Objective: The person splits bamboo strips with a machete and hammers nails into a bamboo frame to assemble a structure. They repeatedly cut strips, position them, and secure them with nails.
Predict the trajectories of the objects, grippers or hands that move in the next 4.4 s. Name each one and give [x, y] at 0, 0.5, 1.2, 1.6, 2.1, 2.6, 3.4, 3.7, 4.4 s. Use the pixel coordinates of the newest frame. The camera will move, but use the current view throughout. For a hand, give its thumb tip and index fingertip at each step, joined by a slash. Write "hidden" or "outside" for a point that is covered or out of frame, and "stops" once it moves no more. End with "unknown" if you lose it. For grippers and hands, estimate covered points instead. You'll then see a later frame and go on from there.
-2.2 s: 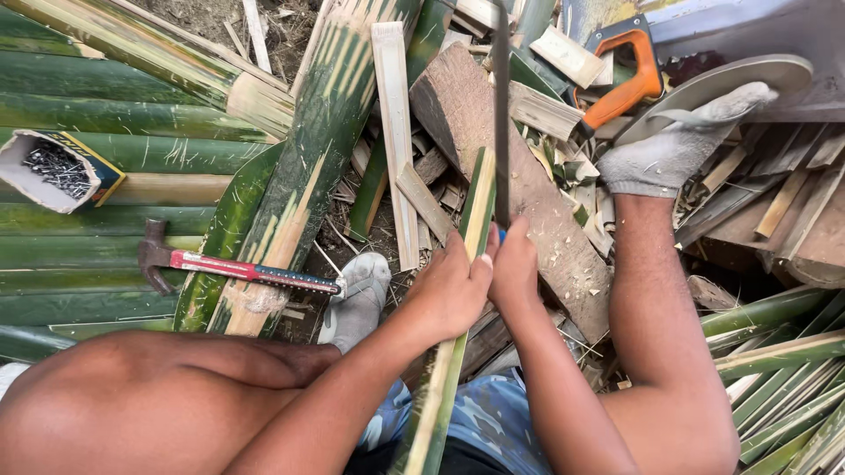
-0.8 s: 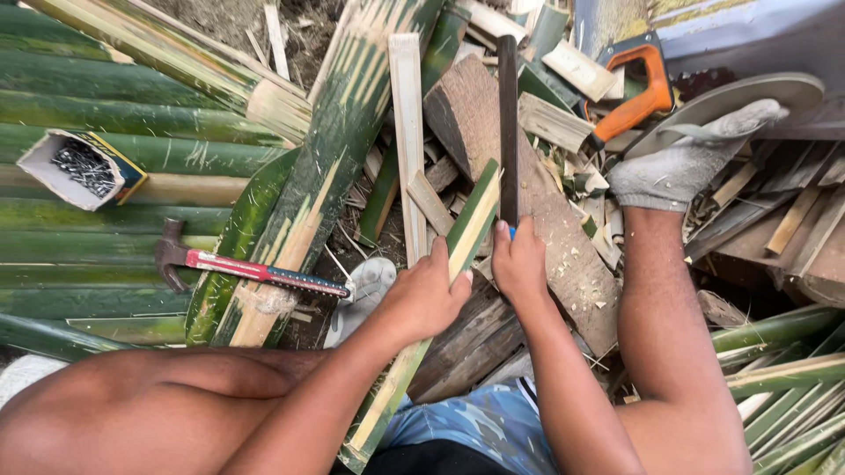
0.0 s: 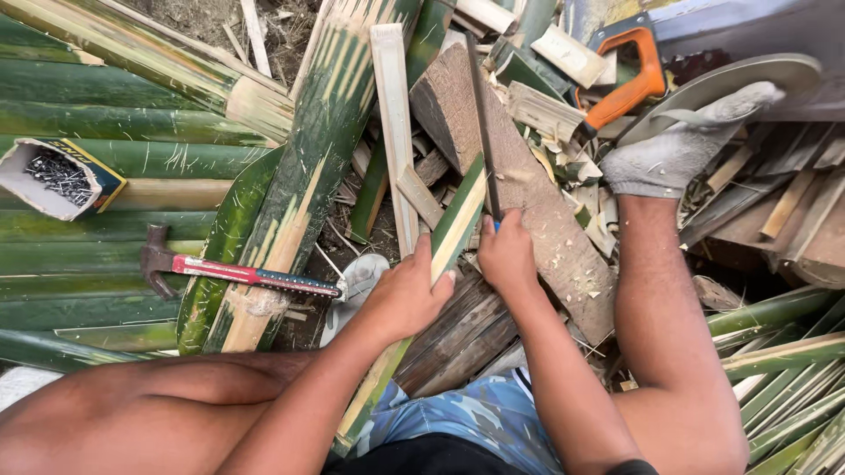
green bamboo strip with pointed end: [412, 303] [417, 291] [419, 283] [418, 289] [368, 279] [356, 334] outside outside outside
machete with blue handle: [486, 152] [495, 156] [486, 160] [487, 150] [473, 220] [543, 211] [453, 182] [226, 189] [265, 150]
left hand: [451, 275]/[421, 233] [446, 284]/[419, 233] [443, 278]/[420, 231] [450, 277]/[419, 231] [427, 271]/[405, 253] [421, 317]/[407, 289] [15, 263]/outside outside outside
right hand: [494, 222]/[510, 217] [494, 217]/[509, 214] [497, 219]/[511, 215] [495, 216]/[512, 213] [527, 284]/[542, 275] [560, 286]/[573, 274] [451, 235]/[463, 239] [273, 233]/[305, 228] [291, 203]/[322, 212]

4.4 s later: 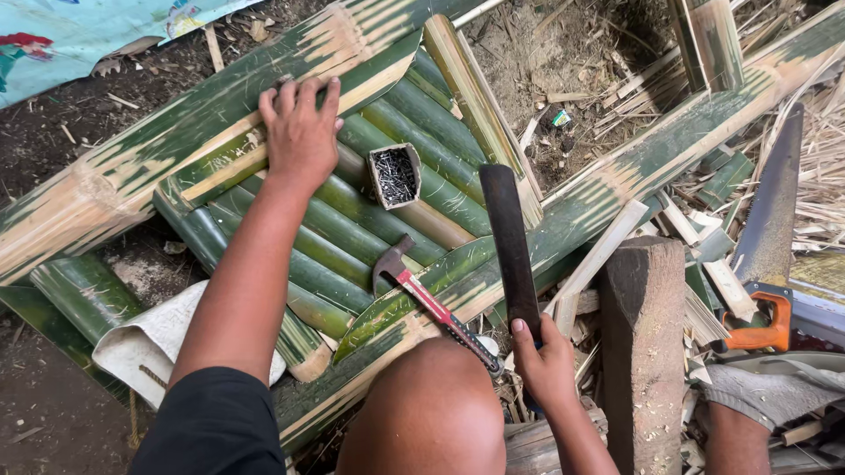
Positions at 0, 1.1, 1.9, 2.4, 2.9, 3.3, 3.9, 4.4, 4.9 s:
green bamboo strip with pointed end: [293, 125] [247, 128] [259, 128] [278, 131] [336, 82] [490, 189] [573, 237] [597, 233] [644, 225]
machete with blue handle: [518, 277] [218, 234] [230, 256] [271, 299] [686, 360] [635, 397] [635, 388] [670, 390] [661, 367]
left hand: [339, 120]/[334, 84] [177, 191]/[150, 158] [178, 196]/[171, 178] [187, 187]/[186, 172] [275, 182]/[212, 119] [561, 295]/[557, 275] [601, 295]/[584, 286] [616, 278]/[624, 272] [633, 291]/[636, 273]
right hand: [515, 324]/[522, 340] [252, 282]/[261, 261] [264, 299]/[270, 281] [292, 334]/[302, 317] [662, 426]/[666, 416] [620, 430]/[615, 430] [621, 428]/[621, 431] [639, 440]/[641, 431] [636, 414]/[641, 410]

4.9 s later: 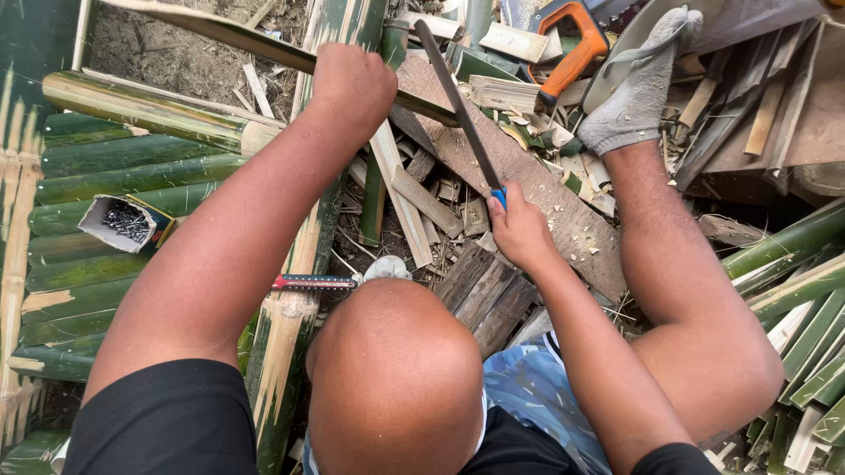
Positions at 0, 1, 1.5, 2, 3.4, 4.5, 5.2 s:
green bamboo strip with pointed end: [284, 55] [283, 93] [279, 95] [291, 127] [301, 117] [292, 111] [292, 131]
machete with blue handle: [473, 139] [690, 80] [498, 87] [465, 139] [456, 107] [437, 149] [437, 140]
left hand: [365, 113]/[348, 95] [357, 107]/[359, 103] [355, 108]/[353, 103] [349, 136]/[348, 134] [336, 115]/[340, 113] [338, 118]/[340, 116] [339, 130]/[341, 126]
right hand: [490, 200]/[500, 189] [556, 194]/[542, 164] [506, 164]/[499, 166] [479, 211]/[479, 208] [475, 180]/[475, 189] [464, 191]/[474, 184] [457, 196]/[472, 192]

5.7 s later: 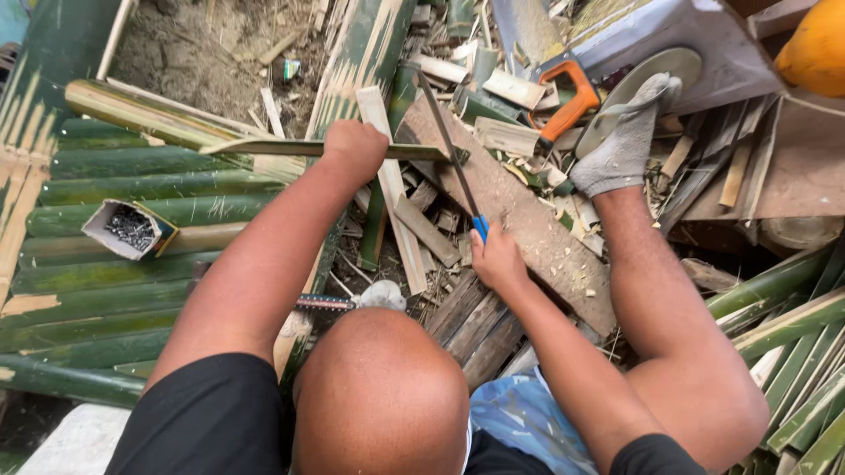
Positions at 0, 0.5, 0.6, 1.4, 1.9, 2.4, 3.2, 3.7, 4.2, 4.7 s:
green bamboo strip with pointed end: [330, 149] [332, 163] [334, 157] [321, 155] [349, 201] [354, 206] [435, 79] [436, 80] [436, 72] [421, 61]
machete with blue handle: [458, 172] [462, 183] [466, 161] [460, 189] [474, 185] [484, 198] [496, 182] [527, 154] [507, 154] [486, 165]
left hand: [367, 154]/[370, 151] [368, 158]/[368, 155] [367, 160]/[367, 158] [362, 164]/[363, 161] [366, 200]/[354, 183] [355, 220]/[344, 201] [430, 131]/[445, 105] [436, 113]/[436, 96] [439, 107]/[442, 91] [439, 103]/[438, 98]
right hand: [473, 229]/[490, 229] [476, 232]/[493, 230] [479, 233]/[492, 230] [482, 244]/[497, 242] [494, 248]/[503, 238] [499, 256]/[508, 250] [501, 229]/[510, 216] [514, 214]/[520, 209] [503, 213]/[512, 209] [494, 214]/[499, 222]

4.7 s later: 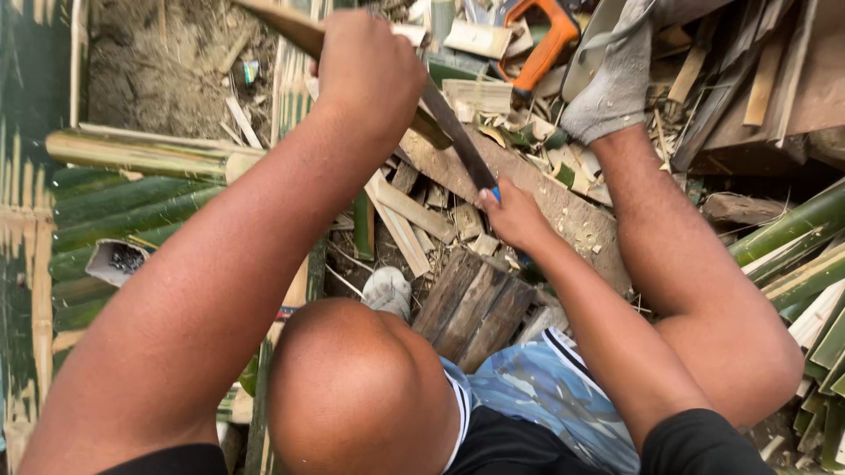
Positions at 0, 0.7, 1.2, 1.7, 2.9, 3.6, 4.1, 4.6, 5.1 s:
green bamboo strip with pointed end: [337, 55] [292, 70] [287, 67] [292, 76] [278, 100] [299, 124] [281, 101] [290, 86] [298, 110]
machete with blue handle: [462, 142] [480, 121] [502, 115] [457, 147] [477, 122] [468, 158] [465, 131] [468, 135] [467, 159]
left hand: [371, 97]/[370, 90] [364, 119]/[344, 102] [352, 109]/[342, 95] [344, 105]/[335, 101] [324, 129]/[288, 114] [327, 137]/[291, 125] [321, 121]/[284, 100] [315, 113]/[278, 100] [312, 122]/[289, 112]
right hand: [480, 194]/[489, 201] [493, 196]/[499, 188] [487, 198]/[496, 190] [482, 193]/[493, 192] [487, 201]/[497, 191] [491, 198]/[507, 183] stops

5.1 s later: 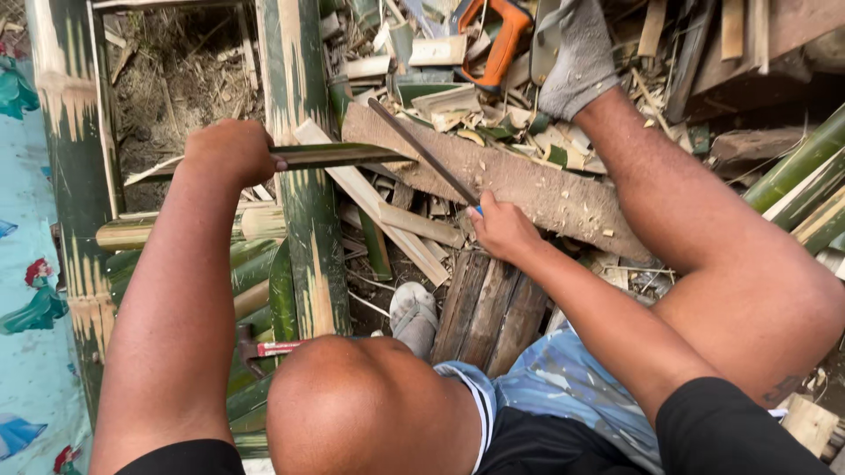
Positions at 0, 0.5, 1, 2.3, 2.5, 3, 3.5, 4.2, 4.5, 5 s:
green bamboo strip with pointed end: [271, 158] [270, 160] [276, 163] [364, 237] [337, 225] [255, 296] [127, 457] [142, 413] stops
machete with blue handle: [436, 169] [423, 154] [430, 153] [362, 193] [273, 255] [331, 225] [345, 231] outside stops
claw hammer with red handle: [288, 347] [288, 347] [288, 347] [288, 347] [288, 347] [288, 347] [288, 347] [331, 366] [265, 356] outside
left hand: [284, 166]/[263, 162] [286, 172]/[262, 172] [291, 174]/[265, 173] [362, 257]/[370, 253] [354, 232]/[358, 241] [244, 320]/[288, 290] outside/[123, 471] outside outside outside
right hand: [469, 203]/[483, 185] [470, 206]/[482, 196] [472, 207]/[484, 186] [436, 159]/[455, 168] [408, 214]/[429, 209] [440, 178]/[451, 160] [469, 166]/[472, 151] [310, 407]/[288, 384] [254, 413]/[242, 410] outside

